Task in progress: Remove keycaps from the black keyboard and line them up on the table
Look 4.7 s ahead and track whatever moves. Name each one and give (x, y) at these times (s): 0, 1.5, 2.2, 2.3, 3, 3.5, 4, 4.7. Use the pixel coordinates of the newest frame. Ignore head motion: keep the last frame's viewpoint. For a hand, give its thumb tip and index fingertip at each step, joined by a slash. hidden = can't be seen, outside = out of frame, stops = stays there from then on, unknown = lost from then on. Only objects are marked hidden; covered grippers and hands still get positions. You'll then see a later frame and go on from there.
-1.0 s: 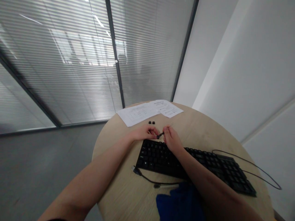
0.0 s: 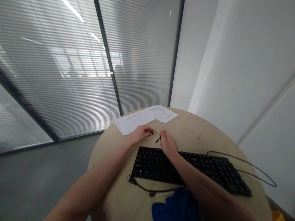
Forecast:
left hand: (151, 134)/(153, 132) (154, 131)/(156, 129) (153, 131)/(153, 130) (153, 131)/(153, 129) (154, 130)/(156, 127) (149, 119)/(151, 119) (155, 141)/(154, 144) (156, 141)/(156, 143)
right hand: (162, 131)/(159, 136) (162, 131)/(159, 137) (161, 132)/(159, 137) (161, 132)/(159, 137) (161, 132)/(159, 137) (162, 132)/(159, 137) (162, 134)/(160, 140) (157, 140)/(157, 144)

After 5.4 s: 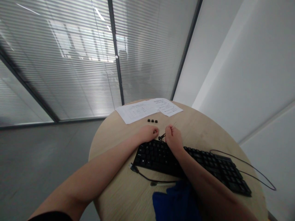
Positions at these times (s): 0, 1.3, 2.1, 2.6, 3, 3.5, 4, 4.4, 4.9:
black wire keycap puller: (163, 136) (164, 134) (165, 132) (164, 132) (165, 130) (174, 122) (168, 139) stops
black keycap: (160, 138) (156, 126) (160, 122) stops
left hand: (157, 134)/(157, 136) (155, 126)/(156, 125) (159, 123)/(162, 120) (154, 120)/(156, 118) (156, 136)/(152, 140) stops
right hand: (167, 128)/(166, 134) (170, 125)/(167, 132) (169, 125)/(167, 131) (169, 125)/(167, 131) (169, 123)/(168, 129) (176, 114)/(177, 120) (171, 132)/(171, 138) (169, 133)/(169, 139) (168, 135)/(169, 140)

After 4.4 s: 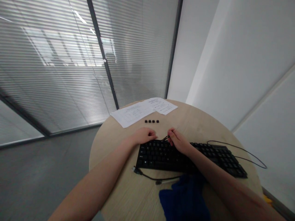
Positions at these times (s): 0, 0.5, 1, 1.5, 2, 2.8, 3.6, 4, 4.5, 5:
black wire keycap puller: (166, 138) (166, 138) (167, 139) (167, 139) (171, 134) (190, 126) (181, 130) (175, 126) hidden hidden
black keycap: (163, 141) (163, 141) (163, 141) (164, 140) (166, 139) (182, 134) (178, 130) (170, 127) (165, 121) (162, 121)
left hand: (157, 137)/(150, 140) (157, 137)/(150, 140) (157, 137)/(151, 140) (156, 135)/(154, 138) (160, 142)/(161, 142) (159, 140)/(159, 142) (157, 139)/(158, 141) stops
right hand: (167, 131)/(168, 136) (167, 133)/(168, 138) (167, 136)/(167, 139) (168, 134)/(169, 139) (172, 130)/(171, 136) (196, 115)/(188, 122) (178, 133)/(177, 131) (170, 130)/(169, 126) (164, 124)/(165, 122) (161, 125)/(162, 121)

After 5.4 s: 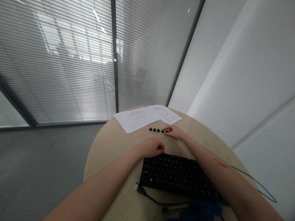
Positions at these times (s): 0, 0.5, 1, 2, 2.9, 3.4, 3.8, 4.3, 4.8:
black wire keycap puller: hidden hidden hidden (182, 129) (180, 152) (178, 152) (178, 152) (181, 151) (182, 149)
right hand: (165, 135)/(164, 130) (163, 134)/(162, 131) (168, 134)/(167, 131) (181, 118)/(175, 124) (184, 144)/(181, 150) (180, 145)/(179, 150) (179, 147)/(178, 150) (178, 151)/(177, 153) (186, 144)/(184, 149)

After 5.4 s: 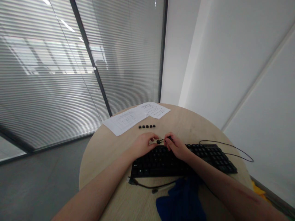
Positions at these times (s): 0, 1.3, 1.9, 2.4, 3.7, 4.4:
black wire keycap puller: (165, 139) (170, 142) (168, 142) (173, 131) (163, 125) (163, 125)
black keycap: (158, 142) (159, 140) (160, 141) (165, 129) (157, 126) (157, 126)
left hand: (155, 144)/(158, 141) (156, 143)/(158, 139) (157, 144)/(160, 137) (148, 133)/(148, 134) (150, 144)/(148, 146) (150, 144)/(149, 146)
right hand: (165, 139)/(165, 140) (165, 141)/(165, 143) (163, 144)/(160, 140) (167, 132)/(166, 128) (159, 126)/(159, 125) (160, 124)/(159, 123)

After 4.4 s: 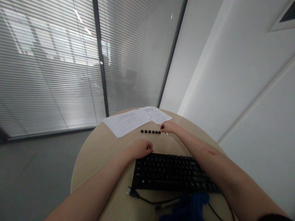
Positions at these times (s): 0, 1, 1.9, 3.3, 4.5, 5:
black wire keycap puller: (165, 132) (175, 147) (173, 151) stops
right hand: (162, 131)/(161, 130) (177, 148)/(174, 147) (175, 145)/(174, 149) (173, 147)/(173, 150) (175, 147)/(174, 152) (175, 146)/(175, 151)

